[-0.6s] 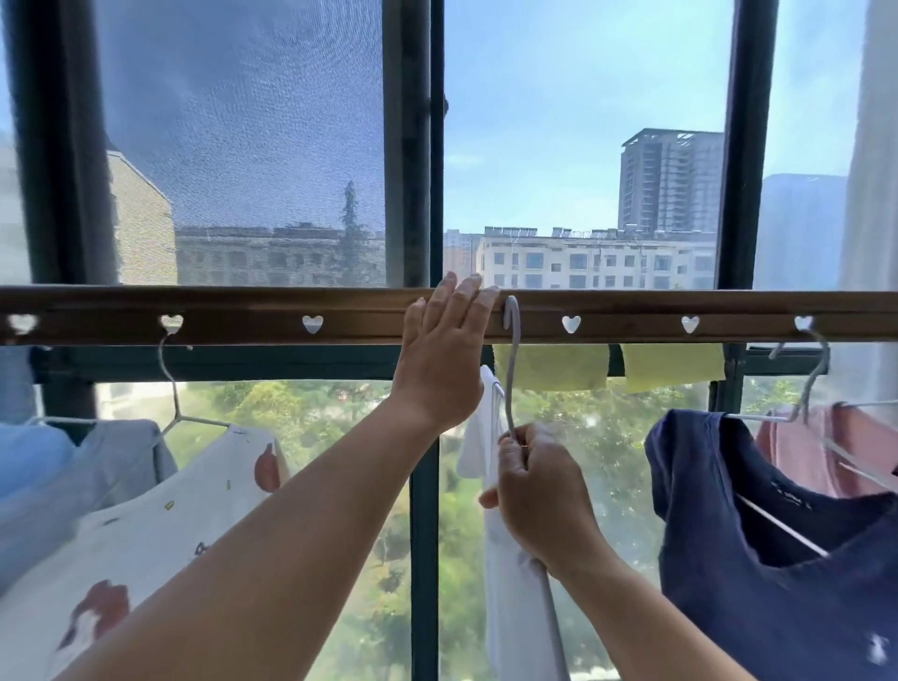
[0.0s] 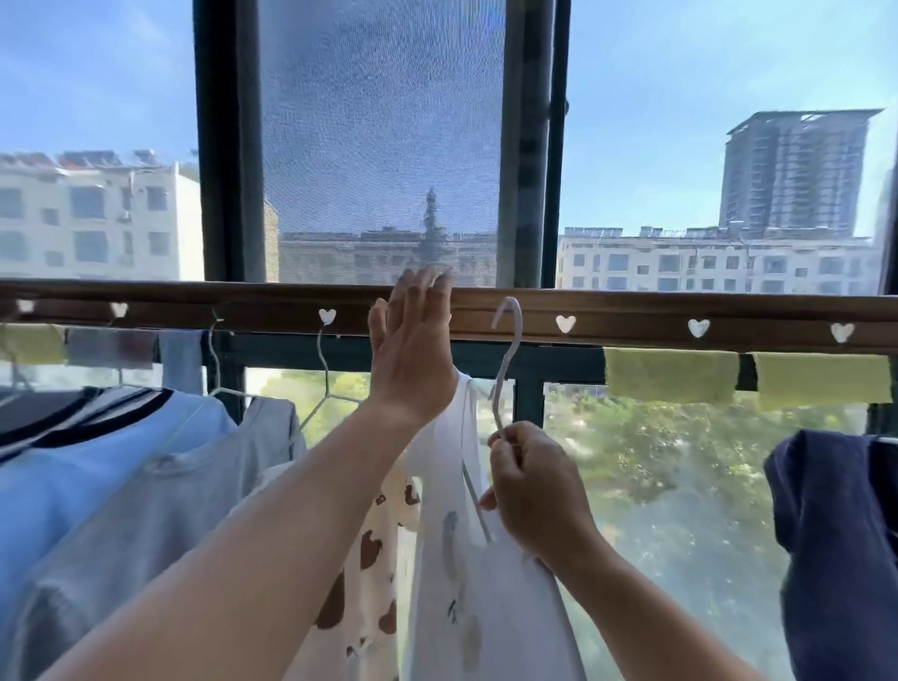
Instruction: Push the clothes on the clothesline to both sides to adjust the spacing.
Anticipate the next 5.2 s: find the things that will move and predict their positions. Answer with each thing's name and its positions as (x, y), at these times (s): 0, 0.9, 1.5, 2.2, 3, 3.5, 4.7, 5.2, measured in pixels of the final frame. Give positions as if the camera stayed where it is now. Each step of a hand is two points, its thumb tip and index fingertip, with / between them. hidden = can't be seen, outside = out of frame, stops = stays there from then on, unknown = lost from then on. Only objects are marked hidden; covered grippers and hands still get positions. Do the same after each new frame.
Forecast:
white top on a hanger: (484, 583) (449, 602) (603, 508) stops
navy T-shirt on a hanger: (845, 562) (845, 562) (845, 562) (845, 562) outside outside (597, 609) (630, 639)
left hand: (426, 343)/(442, 263) (401, 338)/(423, 274) (573, 380)/(579, 318) outside outside outside (523, 340)/(550, 274) (545, 349)/(566, 281)
right hand: (503, 433)/(486, 444) (446, 438)/(437, 464) (605, 414)/(598, 403) outside outside outside (616, 448)/(589, 449) (602, 479)/(581, 479)

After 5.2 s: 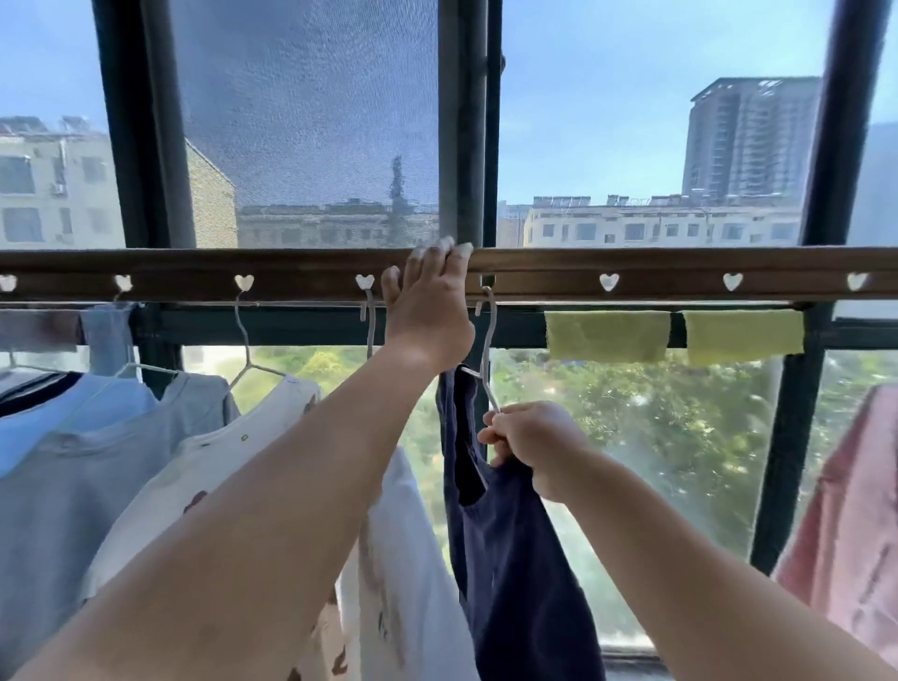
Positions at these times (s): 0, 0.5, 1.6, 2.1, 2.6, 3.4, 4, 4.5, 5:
navy T-shirt on a hanger: (516, 576) (379, 532) stops
pink cardigan on a hanger: (849, 534) (849, 534) outside outside outside outside (796, 613) (731, 569) (778, 569)
left hand: (446, 308)/(468, 238) (681, 337)/(675, 287) outside outside outside outside (692, 368)/(673, 337) (665, 354)/(648, 333) (690, 369)/(673, 348)
right hand: (503, 432)/(484, 433) (684, 376)/(689, 360) outside outside outside outside (703, 441)/(713, 452) (674, 423)/(655, 424) (697, 424)/(675, 429)

